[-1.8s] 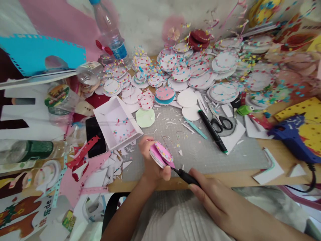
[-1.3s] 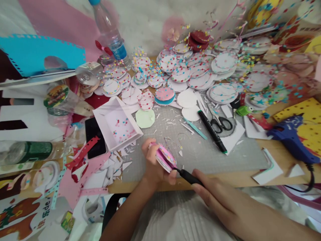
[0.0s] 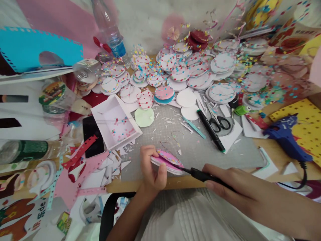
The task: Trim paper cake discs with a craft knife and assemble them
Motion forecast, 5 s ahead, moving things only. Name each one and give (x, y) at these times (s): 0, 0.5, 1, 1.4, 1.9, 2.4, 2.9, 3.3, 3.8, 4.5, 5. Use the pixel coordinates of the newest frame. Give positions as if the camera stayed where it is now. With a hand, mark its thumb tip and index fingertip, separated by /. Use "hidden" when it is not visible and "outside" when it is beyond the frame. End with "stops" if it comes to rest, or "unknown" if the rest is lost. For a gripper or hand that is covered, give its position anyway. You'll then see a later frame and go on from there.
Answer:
pink layered paper cake disc: (169, 162) (170, 161) (174, 165) (176, 165) (174, 165) (175, 166) (176, 166) (174, 166) (169, 162) (160, 159) (159, 162)
black craft knife: (206, 177) (203, 172) (206, 176) (210, 176) (211, 176) (210, 178) (211, 175) (212, 179) (205, 176) (189, 169) (189, 172)
left hand: (163, 163)/(159, 159) (168, 162)/(163, 159) (175, 170)/(169, 163) (182, 175)/(171, 162) (194, 184)/(169, 159) (197, 190)/(173, 160) (197, 190)/(172, 160) (194, 189)/(170, 161) (186, 183)/(161, 156) (145, 155)/(149, 148) (164, 167)/(151, 149)
right hand: (207, 179)/(204, 185) (206, 175)/(202, 180) (209, 176)/(202, 180) (214, 178)/(206, 183) (217, 180)/(211, 187) (215, 185)/(206, 186) (220, 182)/(204, 178) (220, 186)/(204, 179) (208, 180)/(200, 182) (187, 173)/(182, 172) (188, 176)/(185, 177)

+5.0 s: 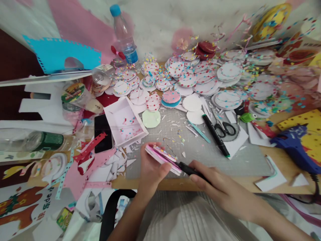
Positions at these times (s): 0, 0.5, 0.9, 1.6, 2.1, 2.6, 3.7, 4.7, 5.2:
pink layered paper cake disc: (164, 159) (164, 159) (166, 164) (169, 157) (169, 156) (175, 159) (168, 158) (172, 152) (162, 150)
black craft knife: (192, 172) (193, 172) (194, 175) (196, 171) (210, 155) (198, 145) (214, 190) (217, 177) (194, 175)
left hand: (169, 163)/(157, 147) (181, 169)/(156, 147) (186, 176)/(156, 147) (182, 167)/(161, 141) (183, 167)/(163, 137) (190, 172)/(169, 140) (183, 167)/(161, 151) (183, 161)/(164, 136) (157, 147)/(153, 136)
right hand: (191, 175)/(188, 177) (193, 175)/(190, 180) (195, 178)/(190, 182) (197, 174)/(192, 175) (194, 168)/(200, 166) (184, 160)/(187, 157) (218, 202)/(204, 189) (222, 189)/(208, 172) (196, 181)/(186, 172)

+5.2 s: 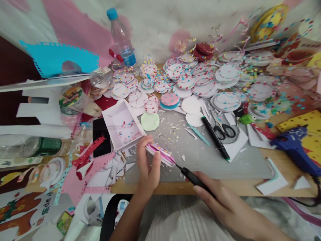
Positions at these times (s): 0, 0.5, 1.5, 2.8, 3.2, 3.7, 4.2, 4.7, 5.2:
pink layered paper cake disc: (161, 155) (160, 157) (165, 164) (164, 158) (164, 159) (163, 160) (165, 160) (165, 160) (162, 159)
black craft knife: (195, 179) (193, 179) (187, 177) (187, 176) (187, 177) (188, 178) (190, 179) (190, 179) (185, 174)
left hand: (156, 151)/(152, 140) (143, 147)/(150, 143) (155, 153)/(159, 159) (154, 147)/(156, 155) (154, 147)/(156, 156) (152, 149)/(156, 158) (157, 149)/(158, 157) (155, 150)/(159, 158) (153, 147)/(153, 156)
right hand: (196, 187)/(186, 176) (194, 185)/(186, 181) (187, 182)/(182, 182) (189, 181)/(185, 183) (189, 182)/(184, 186) (189, 183)/(185, 185) (191, 184)/(188, 185) (190, 183)/(188, 186) (184, 179)/(185, 178)

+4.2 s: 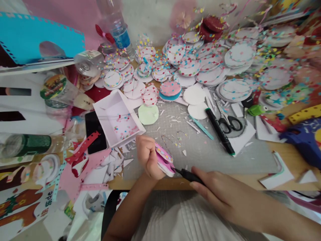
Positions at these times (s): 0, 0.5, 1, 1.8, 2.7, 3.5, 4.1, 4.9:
pink layered paper cake disc: (165, 159) (165, 160) (161, 158) (164, 159) (165, 159) (165, 158) (159, 154) (168, 153)
black craft knife: (192, 177) (191, 177) (185, 170) (188, 171) (193, 177) (190, 177) (182, 166) (193, 169)
left hand: (156, 148)/(156, 156) (154, 150)/(158, 158) (151, 145)/(151, 154) (154, 147)/(156, 156) (154, 149)/(159, 157) (154, 148)/(160, 156) (147, 141)/(146, 151) (159, 134)/(156, 140)
right hand: (194, 183)/(189, 181) (192, 183)/(189, 183) (185, 176)/(186, 174) (188, 177)/(187, 175) (195, 184)/(191, 187) (192, 182)/(188, 181) (182, 172)/(182, 171) (192, 174)/(189, 174)

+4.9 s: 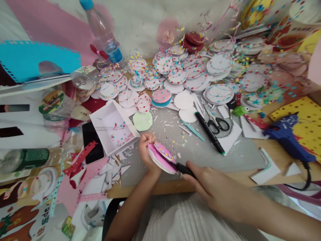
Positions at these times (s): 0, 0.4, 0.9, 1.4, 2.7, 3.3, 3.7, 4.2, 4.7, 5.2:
pink layered paper cake disc: (162, 157) (161, 156) (163, 157) (164, 158) (171, 160) (171, 158) (165, 155) (161, 153) (165, 154) (167, 156)
black craft knife: (187, 171) (183, 167) (190, 172) (195, 177) (197, 169) (196, 168) (189, 163) (185, 163) (191, 167) (192, 167)
left hand: (152, 140)/(151, 146) (151, 138)/(149, 143) (153, 140)/(151, 144) (154, 140)/(154, 145) (162, 147)/(161, 157) (161, 146)/(162, 156) (154, 142)/(153, 153) (149, 141)/(148, 150) (156, 141)/(154, 152) (158, 141)/(155, 152)
right hand: (186, 176)/(184, 176) (183, 172)/(181, 169) (190, 176)/(188, 181) (195, 182)/(193, 184) (196, 175)/(200, 183) (193, 172)/(199, 180) (188, 169)/(189, 170) (184, 168)/(181, 167) (190, 172)/(190, 175) (188, 170)/(193, 177)

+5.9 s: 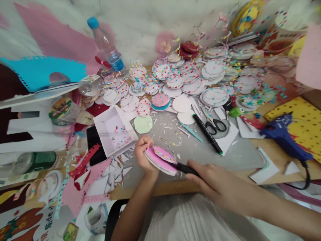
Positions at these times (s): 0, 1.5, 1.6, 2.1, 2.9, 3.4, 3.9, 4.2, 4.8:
pink layered paper cake disc: (161, 160) (163, 165) (163, 166) (164, 166) (162, 167) (162, 166) (162, 165) (158, 162) (150, 161)
black craft knife: (188, 170) (191, 173) (191, 174) (196, 180) (192, 179) (189, 177) (186, 175) (181, 172) (171, 167)
left hand: (147, 142)/(148, 150) (171, 173)/(157, 157) (171, 175)/(157, 158) (172, 177)/(157, 158) (171, 178)/(153, 159) (172, 178)/(152, 158) (172, 177)/(153, 156) (166, 173)/(149, 153) (151, 167)/(141, 149)
right hand: (186, 175)/(187, 175) (191, 177)/(190, 180) (191, 177)/(189, 180) (200, 186)/(195, 183) (194, 186)/(190, 182) (190, 183)/(186, 178) (187, 180)/(186, 181) (183, 177)/(182, 176) (173, 171)/(173, 171)

